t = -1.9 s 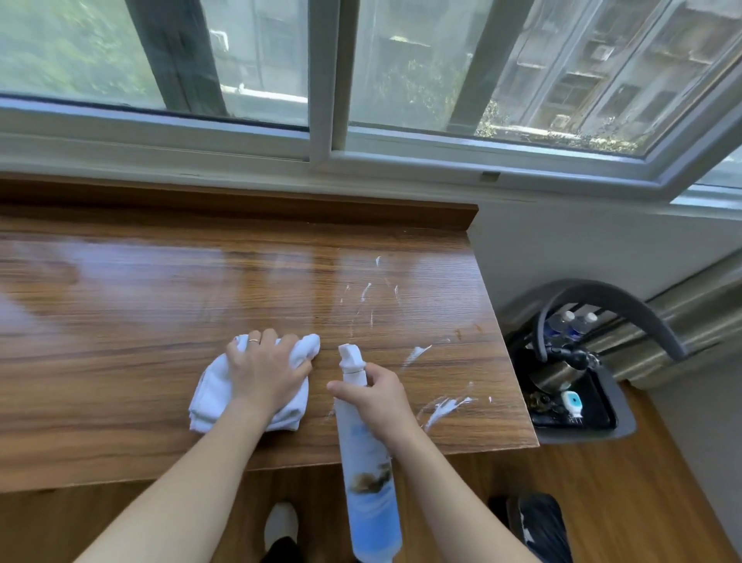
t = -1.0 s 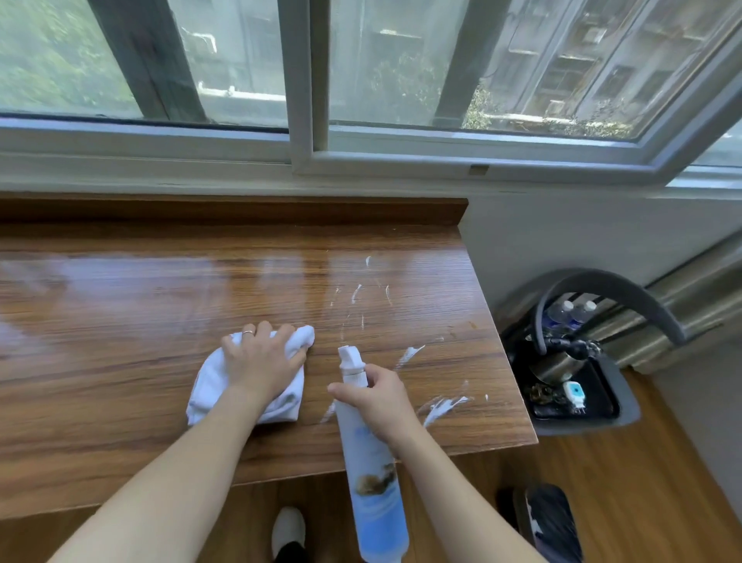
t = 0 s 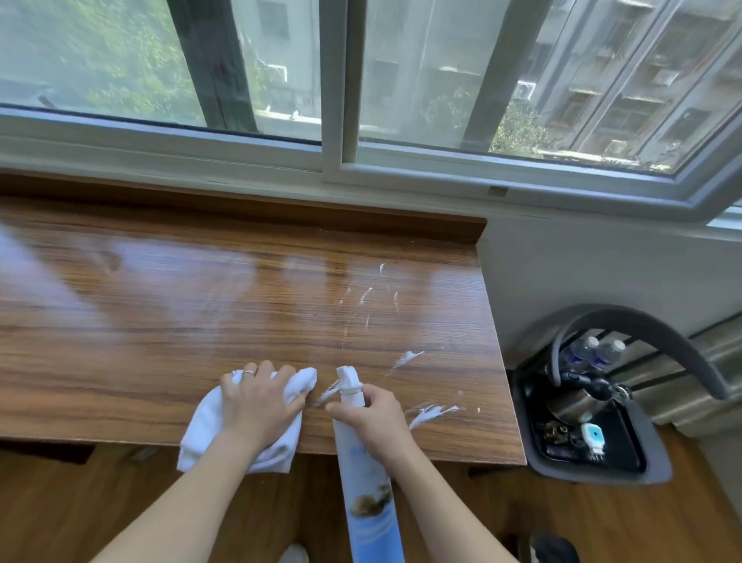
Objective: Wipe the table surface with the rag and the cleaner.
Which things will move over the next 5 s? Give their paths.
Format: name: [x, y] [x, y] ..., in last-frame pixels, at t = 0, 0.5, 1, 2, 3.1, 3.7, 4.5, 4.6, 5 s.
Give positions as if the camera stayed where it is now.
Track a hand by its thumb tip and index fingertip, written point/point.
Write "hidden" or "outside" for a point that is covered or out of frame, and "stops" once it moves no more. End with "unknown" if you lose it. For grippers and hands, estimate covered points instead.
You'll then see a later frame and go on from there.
white cleaning rag: [245, 421] [253, 382] [230, 441] [299, 417] [290, 435] [298, 383] [291, 412] [295, 391] [294, 393]
spray bottle of blue cleaner: [365, 478] [337, 520] [356, 549] [377, 508] [389, 480] [391, 504] [389, 490] [390, 488] [392, 463]
left hand: [297, 391]/[279, 388] [298, 370]/[276, 360] [284, 416]/[257, 414] [349, 395]/[324, 394] [348, 405]/[325, 399] [346, 362]/[327, 357] [341, 384]/[321, 379] [344, 365]/[324, 361] [341, 371]/[320, 369]
right hand: [324, 402]/[335, 411] [308, 434]/[322, 442] [317, 459]/[338, 466] [347, 430]/[355, 432] [350, 407]/[360, 410] [358, 428]/[372, 433] [358, 418]/[374, 424] [358, 415]/[377, 423] [361, 392]/[377, 399]

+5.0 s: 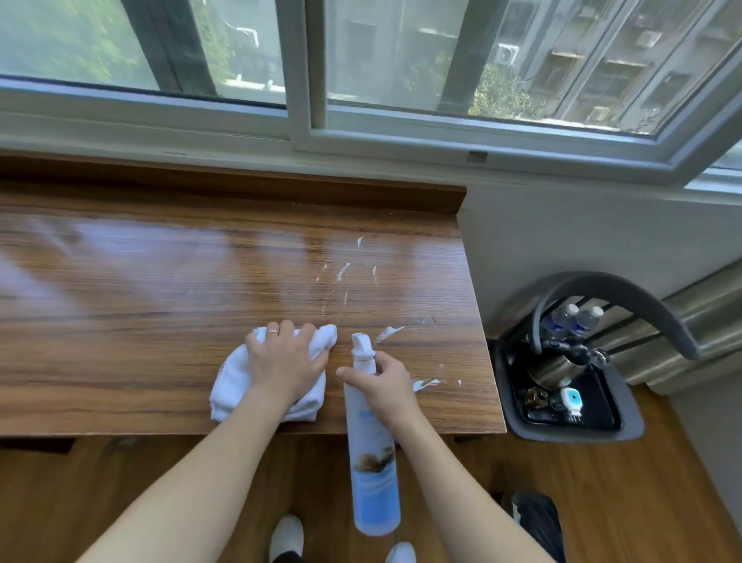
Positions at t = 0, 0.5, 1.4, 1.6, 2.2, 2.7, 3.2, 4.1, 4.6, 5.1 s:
white cleaning rag: [271, 374] [265, 383] [270, 353] [271, 354] [276, 345] [294, 288] [291, 329] [301, 295] [297, 324] [304, 285]
spray bottle of blue cleaner: [371, 439] [350, 399] [375, 363] [376, 358] [371, 344] [375, 339] [384, 340] [397, 342] [390, 332] [398, 339]
left hand: [319, 349]/[298, 348] [318, 353]/[294, 352] [323, 324]/[300, 323] [322, 325]/[300, 323] [326, 318]/[306, 316] [332, 272]/[314, 266] [337, 311]/[318, 307] [340, 278]/[327, 277] [344, 299]/[329, 296] [340, 271]/[328, 263]
right hand: [338, 370]/[355, 377] [320, 332]/[330, 339] [341, 301]/[352, 313] [340, 299]/[353, 308] [338, 290]/[353, 295] [346, 283]/[358, 293] [353, 283]/[364, 291] [367, 283]/[381, 295] [358, 274]/[367, 280] [368, 284]/[384, 291]

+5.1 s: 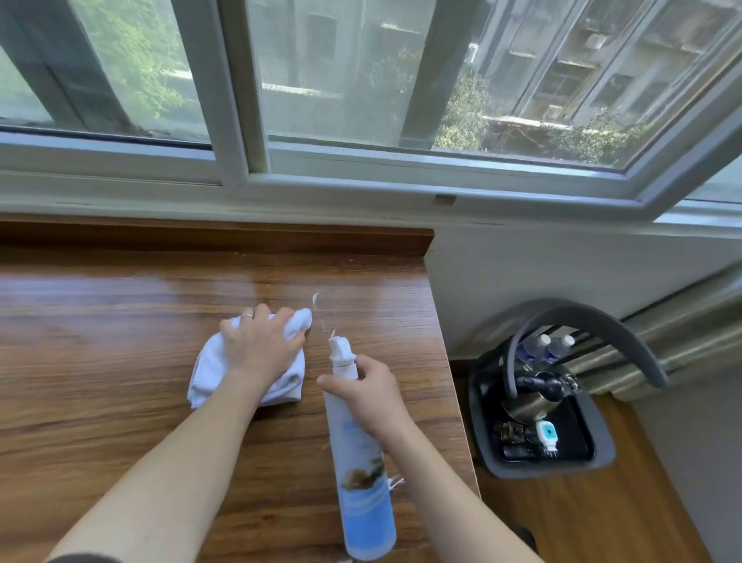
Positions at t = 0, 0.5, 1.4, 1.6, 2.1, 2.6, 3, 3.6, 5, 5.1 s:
white cleaning rag: [247, 360] [241, 413] [250, 356] [241, 390] [237, 410] [250, 348] [254, 334] [257, 345] [248, 343] [247, 343]
spray bottle of blue cleaner: [358, 453] [355, 433] [362, 434] [358, 437] [345, 422] [346, 415] [361, 422] [353, 381] [358, 368] [358, 368]
left hand: [291, 338]/[276, 329] [292, 376]/[276, 373] [293, 326]/[292, 314] [287, 363]/[284, 359] [292, 378]/[282, 369] [291, 322]/[282, 316] [294, 319]/[273, 310] [302, 314]/[280, 317] [292, 318]/[276, 317] [293, 318]/[276, 316]
right hand: [319, 379]/[340, 387] [312, 360]/[331, 367] [325, 363]/[339, 370] [316, 364]/[330, 371] [308, 353]/[321, 362] [313, 349]/[327, 357] [326, 356]/[345, 364] [315, 319]/[330, 328] [327, 309]/[342, 321] [325, 310]/[339, 320]

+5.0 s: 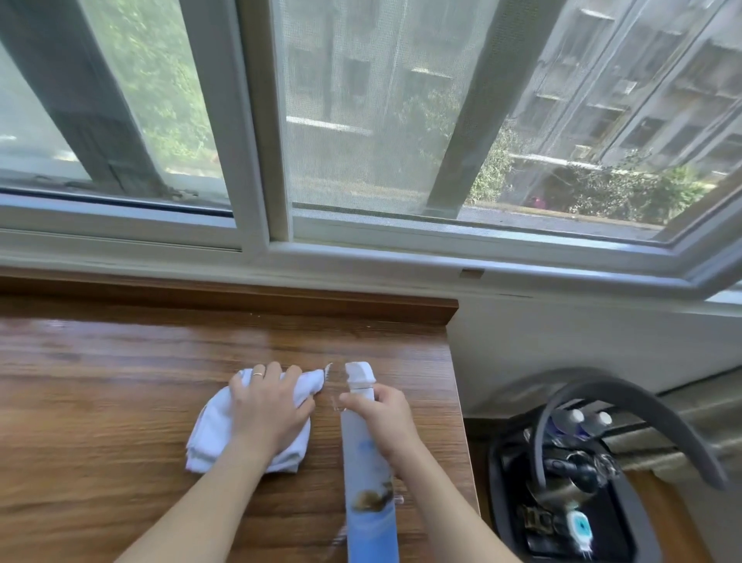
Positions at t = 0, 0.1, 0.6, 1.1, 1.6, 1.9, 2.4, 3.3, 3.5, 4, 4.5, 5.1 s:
white cleaning rag: [252, 421] [251, 422] [274, 387] [282, 382] [282, 417] [296, 367] [296, 415] [301, 378] [300, 385] [275, 489] [274, 492] [294, 410]
spray bottle of blue cleaner: [368, 475] [367, 475] [360, 464] [380, 481] [373, 477] [380, 471] [396, 494] [401, 486] [401, 499] [395, 550] [396, 547] [401, 551]
left hand: [301, 395]/[284, 391] [303, 395]/[285, 390] [322, 362]/[304, 358] [332, 361]/[310, 359] [340, 387]/[315, 380] [341, 347]/[322, 342] [345, 392]/[325, 389] [346, 356]/[328, 346] [339, 373]/[323, 363] [327, 460]/[315, 453] [331, 457]/[314, 450] [340, 390]/[325, 382]
right hand: [338, 400]/[354, 413] [336, 399]/[351, 414] [336, 391]/[345, 404] [357, 398]/[370, 416] [347, 395]/[351, 407] [359, 396]/[366, 409] [368, 406]/[379, 423] [375, 400]/[385, 419] [374, 410]/[392, 432] [360, 451]/[373, 471] [365, 451]/[375, 460] [374, 449]/[391, 478]

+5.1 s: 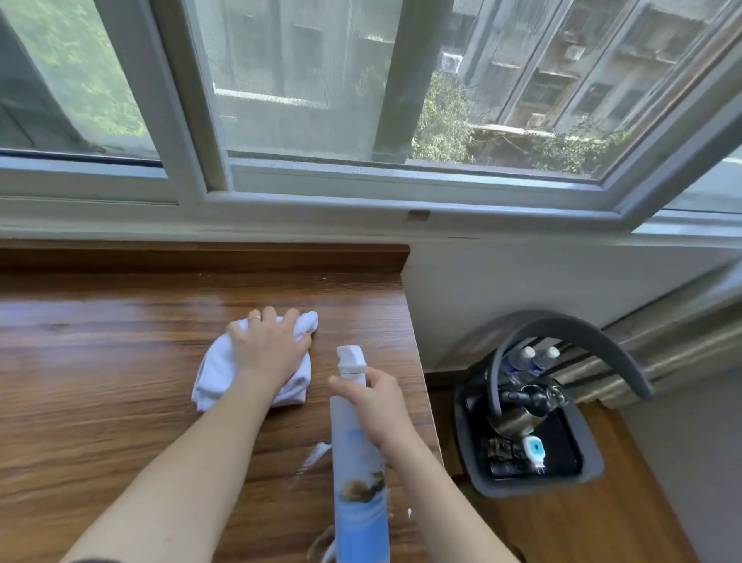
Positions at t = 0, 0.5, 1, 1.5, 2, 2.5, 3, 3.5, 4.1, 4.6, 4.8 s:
white cleaning rag: [253, 361] [247, 436] [253, 406] [257, 373] [229, 470] [204, 497] [209, 489] [219, 510] [268, 437] [253, 509] [246, 537]
spray bottle of blue cleaner: [358, 463] [352, 476] [349, 454] [362, 477] [365, 540] outside outside outside outside outside outside
left hand: [298, 339]/[282, 332] [305, 404]/[285, 402] [312, 375]/[288, 372] [296, 360]/[285, 348] [284, 439]/[268, 430] [262, 462]/[243, 454] [259, 466]/[240, 453] [286, 468]/[262, 465] [319, 407]/[300, 401] [320, 476]/[296, 466] [322, 494]/[291, 485]
right hand: [329, 380]/[345, 401] [315, 388]/[322, 404] [318, 374]/[321, 388] [330, 393]/[345, 413] [319, 446]/[330, 463] [296, 517]/[306, 516] [310, 527]/[327, 554] [311, 549]/[327, 559] [338, 529]/[350, 552] [334, 523]/[338, 521] [327, 513]/[331, 509]

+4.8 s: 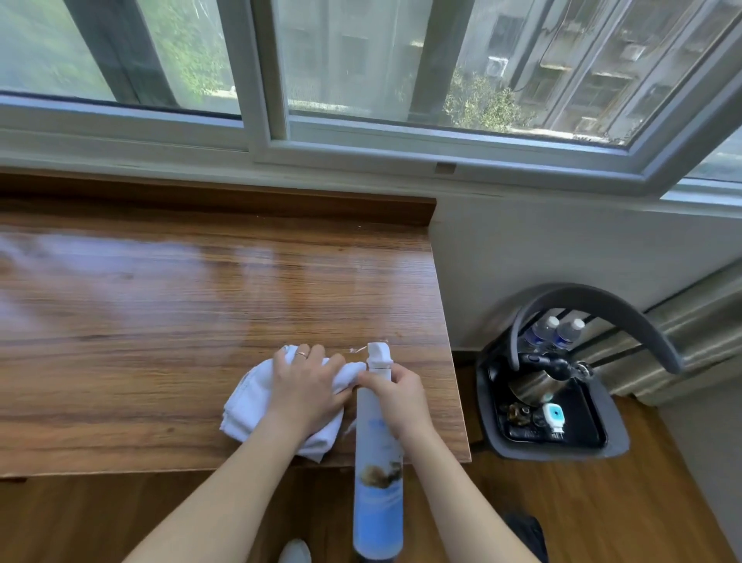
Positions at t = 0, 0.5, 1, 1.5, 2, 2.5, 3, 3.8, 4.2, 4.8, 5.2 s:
white cleaning rag: [289, 403] [303, 351] [303, 376] [303, 371] [306, 342] [290, 379] [317, 371] [316, 358] [306, 385] [311, 343] [304, 387]
spray bottle of blue cleaner: [378, 453] [397, 441] [396, 448] [396, 433] [401, 443] [393, 445] [395, 430] [409, 438] [400, 437] [402, 457] [401, 450]
left hand: [350, 380]/[326, 373] [350, 327]/[337, 322] [357, 366]/[348, 354] [359, 356]/[348, 345] [350, 328]/[331, 319] [338, 356]/[315, 348] [368, 348]/[351, 340] [359, 340]/[345, 333] [358, 365]/[343, 358] [348, 330]/[345, 314] [353, 371]/[347, 361]
right hand: [355, 372]/[357, 381] [374, 364]/[382, 378] [371, 365]/[375, 381] [373, 355]/[378, 371] [378, 363]/[388, 380] [366, 366]/[372, 384] [377, 355]/[378, 369] [388, 360]/[390, 375] [380, 359]/[383, 375] [377, 377]/[381, 393] [378, 368]/[379, 383]

